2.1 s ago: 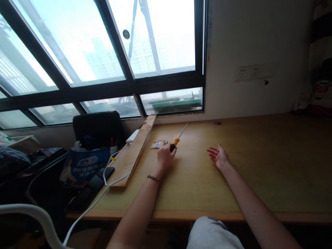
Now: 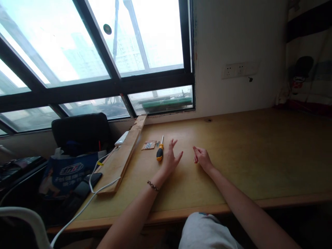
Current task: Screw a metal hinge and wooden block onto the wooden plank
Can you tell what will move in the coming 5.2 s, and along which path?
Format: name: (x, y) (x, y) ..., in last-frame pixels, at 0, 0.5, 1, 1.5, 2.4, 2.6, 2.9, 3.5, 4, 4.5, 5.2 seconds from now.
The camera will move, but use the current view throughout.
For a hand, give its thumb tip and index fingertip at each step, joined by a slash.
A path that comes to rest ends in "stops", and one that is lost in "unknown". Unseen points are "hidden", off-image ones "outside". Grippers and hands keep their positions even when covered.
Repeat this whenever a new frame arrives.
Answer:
yellow and black screwdriver: (161, 149) (161, 149) (161, 149) (161, 149) (161, 149) (161, 149) (161, 149) (161, 149) (160, 145) (185, 147) (193, 141)
left hand: (181, 152)/(174, 139) (195, 149)/(192, 140) unknown
right hand: (192, 147)/(195, 156) (189, 152)/(183, 144) unknown

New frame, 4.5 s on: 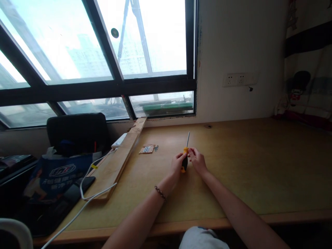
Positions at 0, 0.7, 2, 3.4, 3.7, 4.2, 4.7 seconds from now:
yellow and black screwdriver: (186, 154) (194, 147) (226, 150) (229, 154) stops
small metal screws: (157, 149) (157, 149) (157, 149) (157, 146) (159, 147) (162, 148) (164, 148)
left hand: (186, 153)/(188, 154) (183, 152)/(191, 152) (189, 155)/(192, 157) (159, 149)/(157, 149) (158, 149)/(157, 148) (162, 149)/(161, 149) (163, 148)/(161, 150)
right hand: (189, 150)/(187, 150) (193, 150)/(193, 150) (227, 153)/(228, 153) (206, 149)/(205, 149) stops

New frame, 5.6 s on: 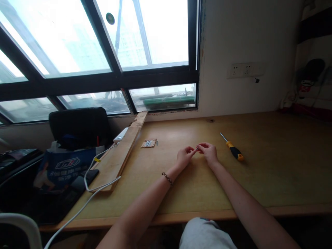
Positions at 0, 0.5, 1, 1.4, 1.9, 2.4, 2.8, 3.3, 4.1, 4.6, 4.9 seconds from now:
small metal screws: (197, 149) (196, 148) (196, 148) (194, 146) (212, 140) (217, 145) (217, 145) (218, 145) (219, 147) (219, 147) hidden
small metal screws: (157, 142) (157, 142) (157, 142) (157, 142) (157, 142) (157, 142) (157, 141) (158, 142) (195, 145) (196, 145) (208, 140)
left hand: (197, 150)/(195, 152) (196, 149)/(195, 150) (198, 151)/(197, 155) (196, 149)/(196, 152) (192, 149)/(192, 148) (158, 143)/(154, 144) (158, 144)/(157, 144) (158, 144)/(156, 145) (196, 146)/(195, 148) (196, 148)/(195, 149) (195, 150)/(194, 148)
right hand: (196, 145)/(198, 146) (195, 145)/(196, 145) (195, 146)/(195, 145) (194, 147)/(193, 148) (209, 141)/(209, 141) (218, 145)/(218, 146) (218, 145)/(219, 147) (218, 145)/(220, 147) (193, 147)/(192, 146) (194, 147)/(194, 146) (206, 142)/(207, 141)

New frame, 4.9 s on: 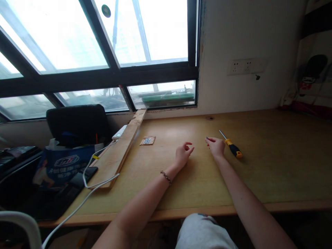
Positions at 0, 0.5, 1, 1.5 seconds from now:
small metal screws: (207, 138) (212, 143) (213, 143) (215, 142)
right hand: (205, 139)/(206, 139) (213, 144)/(214, 144) (215, 143)/(216, 144) (218, 142)/(218, 144)

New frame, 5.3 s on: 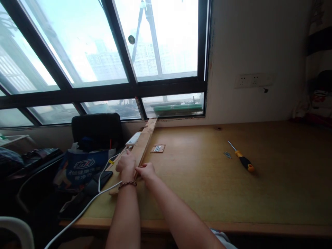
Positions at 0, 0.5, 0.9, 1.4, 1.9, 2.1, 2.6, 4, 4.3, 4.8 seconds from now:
long wooden plank: (139, 151) (147, 149) (165, 144) (189, 149) (196, 154) (198, 154) stops

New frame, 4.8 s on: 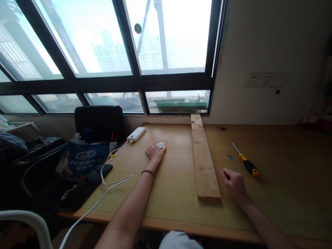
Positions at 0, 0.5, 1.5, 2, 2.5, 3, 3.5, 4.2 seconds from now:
metal hinge: (161, 145) (171, 142) (182, 147) (183, 147) (189, 143) (199, 136) (194, 137) (192, 138)
small wooden block: (161, 145) (173, 143) (180, 144) (179, 144) (182, 141) (186, 139) stops
left hand: (165, 147)/(156, 145) (176, 145)/(170, 141) (180, 147)/(182, 148) (181, 148)/(183, 148) (184, 143)/(187, 144) (187, 139)/(187, 141) (188, 139)/(188, 143) (193, 140)/(192, 141)

